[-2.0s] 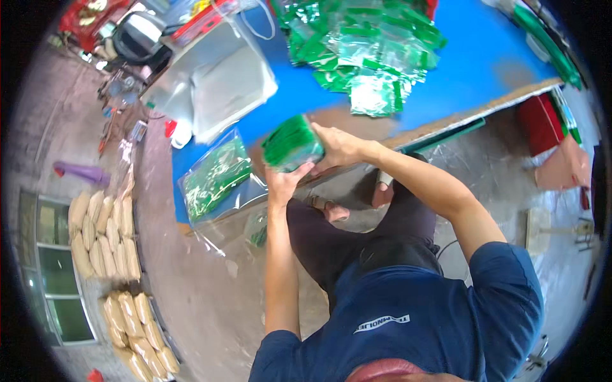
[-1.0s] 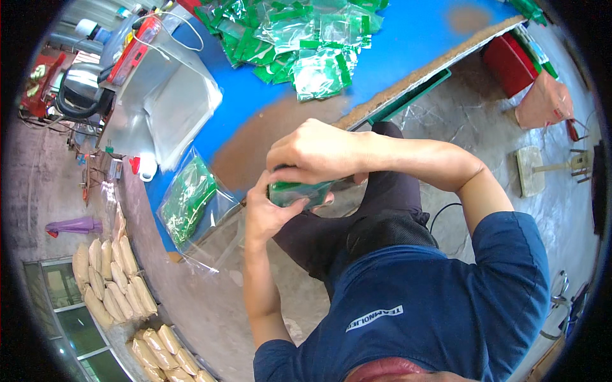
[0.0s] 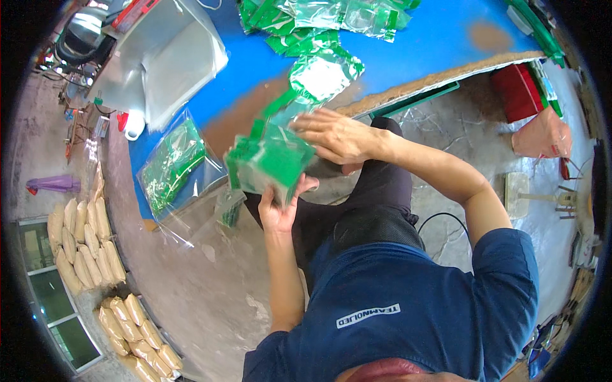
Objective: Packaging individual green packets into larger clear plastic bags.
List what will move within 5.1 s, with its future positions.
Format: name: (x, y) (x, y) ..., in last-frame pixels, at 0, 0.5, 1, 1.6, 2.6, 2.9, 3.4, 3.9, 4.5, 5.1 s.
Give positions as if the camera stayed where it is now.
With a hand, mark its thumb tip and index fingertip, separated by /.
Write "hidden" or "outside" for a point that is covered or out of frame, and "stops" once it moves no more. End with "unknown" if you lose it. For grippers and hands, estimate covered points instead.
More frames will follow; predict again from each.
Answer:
stack of green packets: (272, 162) (261, 170) (271, 169) (272, 153) (254, 106) (268, 104) (260, 155) (293, 189) (291, 187) (267, 110)
left hand: (265, 193)/(275, 164) (256, 198)/(261, 176) (269, 194)/(271, 173) (262, 189)/(270, 152) (270, 122)/(223, 100) (288, 130)/(253, 96) (272, 185)/(255, 148) (193, 226)/(227, 160) (262, 189)/(257, 182) (202, 216)/(184, 207)
right hand: (313, 159)/(298, 135) (316, 107)/(313, 100) (301, 127)/(277, 86) (282, 92)/(292, 114) (279, 136)/(270, 87) (287, 130)/(275, 82) (283, 141)/(265, 203) (307, 187)/(293, 147) (304, 193)/(289, 147) (280, 128)/(280, 81)

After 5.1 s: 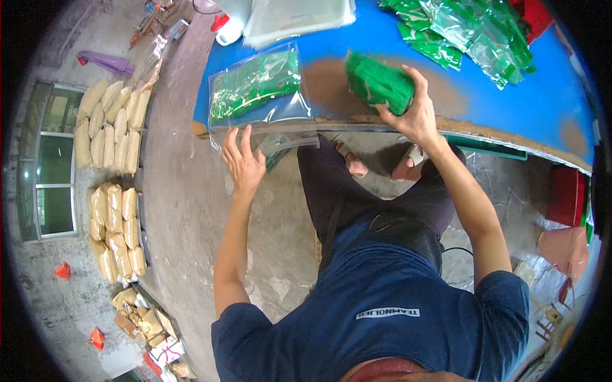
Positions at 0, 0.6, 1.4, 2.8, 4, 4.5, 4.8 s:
stack of green packets: (381, 83) (340, 126) (296, 70) (329, 61) (324, 57) (280, 51) (278, 57)
clear plastic bag of green packets: (260, 97) (278, 84) (304, 98) (327, 102) (312, 89) (264, 78) (262, 88)
pile of loose green packets: (461, 33) (461, 33) (461, 33) (461, 33) (445, 21) (442, 33) (431, 40)
left hand: (257, 145)/(246, 128) (285, 96)/(280, 89) (246, 81)/(252, 73) (317, 101)/(305, 58) (322, 104)/(334, 79) (269, 95)/(274, 83) (340, 139)/(368, 152)
right hand: (382, 104)/(406, 65) (349, 124)/(341, 104) (291, 73)/(332, 71) (359, 145)/(351, 130) (427, 43)/(445, 19) (420, 14)/outside (391, 112)/(393, 78)

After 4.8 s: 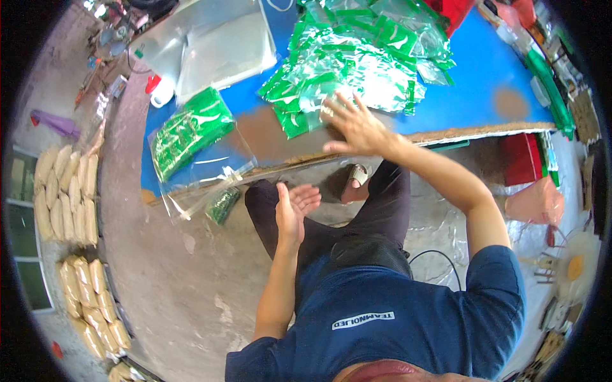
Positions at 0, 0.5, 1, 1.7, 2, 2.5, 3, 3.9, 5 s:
stack of green packets: hidden (285, 181) (274, 168) (263, 179) (260, 177) (297, 194) (275, 173) (270, 175) (267, 192)
pile of loose green packets: (354, 65) (369, 66) stops
left hand: (283, 183)/(313, 189) (297, 188)/(294, 179) (285, 178)/(283, 167) (270, 187)/(273, 175) (275, 186)/(276, 174) (283, 195)/(278, 179) (284, 191)/(274, 175) (278, 190)/(271, 175) (275, 210)/(270, 192)
right hand: (327, 145)/(323, 111) (299, 119)/(299, 109) (310, 149)/(309, 154) (319, 140)/(308, 133) (282, 176)/(262, 154) (306, 154)/(297, 149) (311, 101)/(320, 76) (308, 164)/(293, 152) (283, 170)/(275, 141)

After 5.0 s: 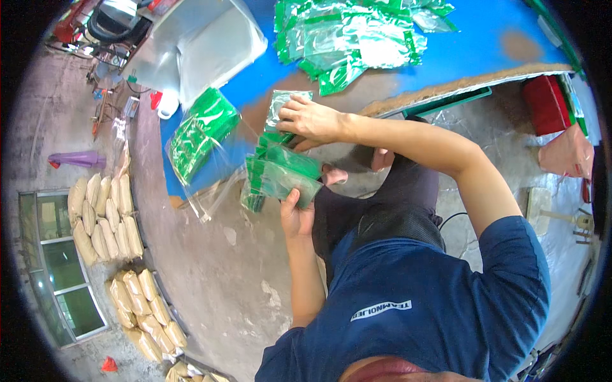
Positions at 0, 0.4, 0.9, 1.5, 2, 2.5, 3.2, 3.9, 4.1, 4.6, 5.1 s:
stack of green packets: (284, 176) (257, 163) (276, 173) (304, 140) (304, 157) (319, 152) (319, 147) (318, 142) (306, 147) (295, 168) (288, 165)
left hand: (294, 192)/(288, 175) (275, 172)/(261, 164) (288, 183)/(276, 172) (304, 155)/(313, 144) (314, 172)/(313, 152) (324, 176)/(326, 158) (328, 163)/(327, 148) (319, 155)/(323, 146) (298, 170)/(311, 147) (301, 185)/(301, 165) (297, 176)/(295, 160)
right hand: (295, 152)/(282, 126) (272, 106)/(278, 128) (321, 123)/(329, 88) (334, 177)/(293, 152) (352, 101)/(366, 75) (389, 43)/(402, 17) (392, 43)/(386, 47) (362, 116)/(357, 101) (324, 165)/(315, 140) (308, 54)/(312, 52) (310, 128)/(297, 115)

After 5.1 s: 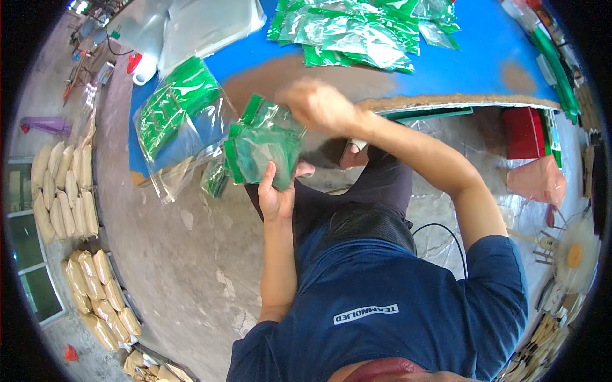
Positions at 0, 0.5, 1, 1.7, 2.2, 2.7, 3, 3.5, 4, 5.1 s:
stack of green packets: (263, 150) (265, 164) (268, 145) (268, 158) (275, 153) (277, 147) (266, 148) stops
left hand: (273, 163)/(270, 146) (268, 190)/(268, 166) (262, 171)/(266, 153) (267, 185)/(271, 159) (275, 178)/(279, 154) (269, 183)/(276, 160) (260, 185)/(267, 160) (263, 184)/(260, 160) (267, 173)/(266, 151) (263, 179)/(269, 156)
right hand: (294, 114)/(282, 98) (308, 134)/(306, 106) (310, 95)/(322, 64) (327, 89)/(330, 63) (333, 114)/(333, 85) (337, 125)/(326, 95) (354, 43)/(357, 34) (303, 97)/(296, 68) (291, 99)/(275, 73) (293, 59)/(300, 36)

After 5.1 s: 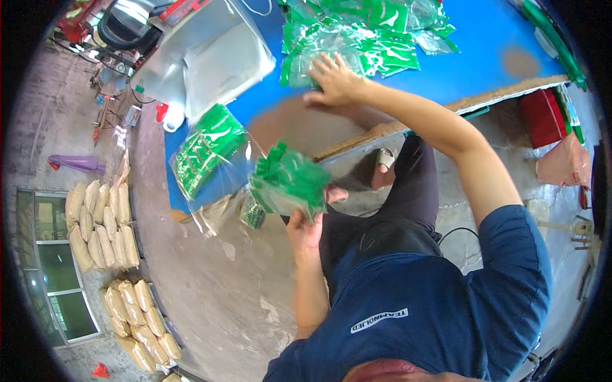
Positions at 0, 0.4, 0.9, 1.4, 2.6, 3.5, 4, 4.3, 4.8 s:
stack of green packets: (290, 182) (294, 175) (293, 183) (296, 186) (297, 183) (288, 105) (303, 117) (288, 151) (313, 148)
left hand: (294, 211)/(297, 188) (297, 201)/(301, 181) (300, 212)/(297, 185) (297, 218)/(298, 190) (313, 210)/(302, 182) (310, 129)/(263, 99) (319, 144)/(287, 112) (311, 179)/(295, 147) (296, 156)/(288, 142)
right hand: (305, 94)/(307, 70) (314, 72)/(313, 53) (325, 114)/(331, 83) (339, 137)/(332, 106) (314, 197)/(307, 139) (310, 139)/(304, 92) (323, 145)/(304, 94) (318, 170)/(318, 125) (325, 167)/(312, 138)

